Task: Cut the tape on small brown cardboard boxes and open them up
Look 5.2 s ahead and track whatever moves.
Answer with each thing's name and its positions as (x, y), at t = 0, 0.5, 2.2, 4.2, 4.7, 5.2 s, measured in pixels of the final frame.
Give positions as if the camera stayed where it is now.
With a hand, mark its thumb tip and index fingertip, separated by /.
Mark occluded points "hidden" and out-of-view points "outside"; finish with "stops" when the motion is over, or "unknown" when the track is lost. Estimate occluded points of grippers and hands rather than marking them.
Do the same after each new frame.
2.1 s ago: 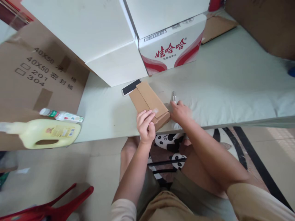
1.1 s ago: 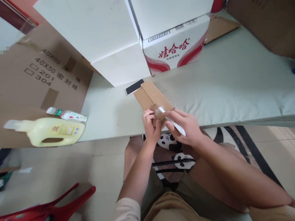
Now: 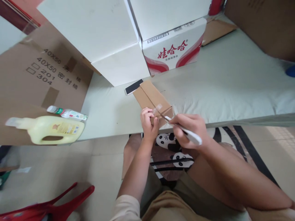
white utility knife: (184, 130) (181, 102) (180, 108) stops
small brown cardboard box: (153, 103) (152, 103) (150, 105) (154, 144) (160, 134) (148, 100)
left hand: (156, 118)/(155, 117) (157, 120)/(148, 117) (135, 122)/(130, 117) unknown
right hand: (175, 124)/(172, 127) (176, 105)/(174, 96) (161, 118)/(167, 111) (168, 126)/(163, 119) (175, 100)/(170, 102) (172, 100)/(172, 102)

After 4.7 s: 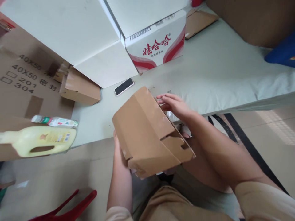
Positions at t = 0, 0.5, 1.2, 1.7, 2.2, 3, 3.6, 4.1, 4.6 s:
small brown cardboard box: (148, 133) (135, 100) (129, 103) (217, 35) hidden hidden hidden hidden hidden
small brown cardboard box: (81, 87) (81, 87) (81, 87) (81, 87) (81, 87) (86, 87) (104, 95) (140, 108) (145, 103)
right hand: (160, 97)/(157, 100) (158, 97)/(160, 100) (152, 107)/(161, 113) (212, 61)/(229, 71) unknown

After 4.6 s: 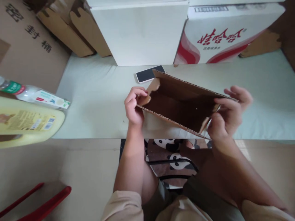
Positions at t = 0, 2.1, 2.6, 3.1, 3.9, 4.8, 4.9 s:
white utility knife: (211, 115) (211, 115) (211, 115) (211, 115) (209, 110) (218, 149) (214, 150)
small brown cardboard box: (179, 103) (187, 91) (189, 91) (186, 99) (181, 101) (185, 101) (185, 101)
left hand: (130, 93)/(145, 99) (156, 95)/(160, 99) (159, 98)/(164, 104) (167, 103)/(169, 91) (166, 104)/(170, 94) (167, 106)/(177, 95) (167, 106)/(176, 95)

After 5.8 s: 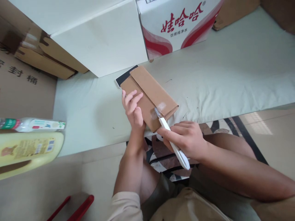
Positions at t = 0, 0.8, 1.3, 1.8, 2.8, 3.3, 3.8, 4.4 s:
white utility knife: (172, 140) (171, 143) (171, 146) (172, 141) (172, 143) (177, 148) (185, 150) (174, 143)
right hand: (164, 134)/(161, 135) (165, 138)/(161, 140) (165, 140)/(164, 143) (165, 137)/(163, 140) (168, 137)/(165, 142) (170, 141)/(168, 145) (173, 141)/(173, 148) (168, 135)/(164, 139)

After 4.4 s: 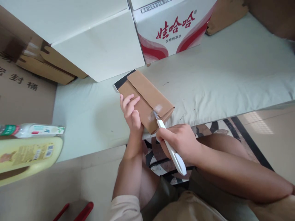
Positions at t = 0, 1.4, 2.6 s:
white utility knife: (170, 144) (186, 103) (186, 92)
small brown cardboard box: (146, 101) (144, 102) (133, 102)
left hand: (133, 111)/(139, 98) (131, 111)/(137, 99) (120, 125)/(125, 114)
right hand: (165, 137)/(161, 141) (181, 107)/(180, 98) (156, 117)/(161, 103)

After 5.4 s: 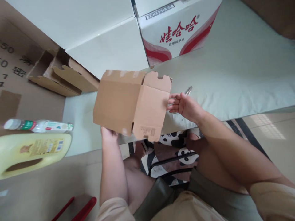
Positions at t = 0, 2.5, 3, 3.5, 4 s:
small brown cardboard box: (78, 76) (78, 76) (69, 75) (122, 131) (129, 120)
left hand: (106, 111)/(115, 109) (81, 129)/(87, 129) (69, 135)/(75, 134) (67, 131)/(69, 128) (90, 122)/(84, 118)
right hand: (177, 91)/(168, 98) (86, 93)/(89, 90) (65, 85)/(81, 84) (139, 140)/(138, 145) (149, 125)/(141, 126)

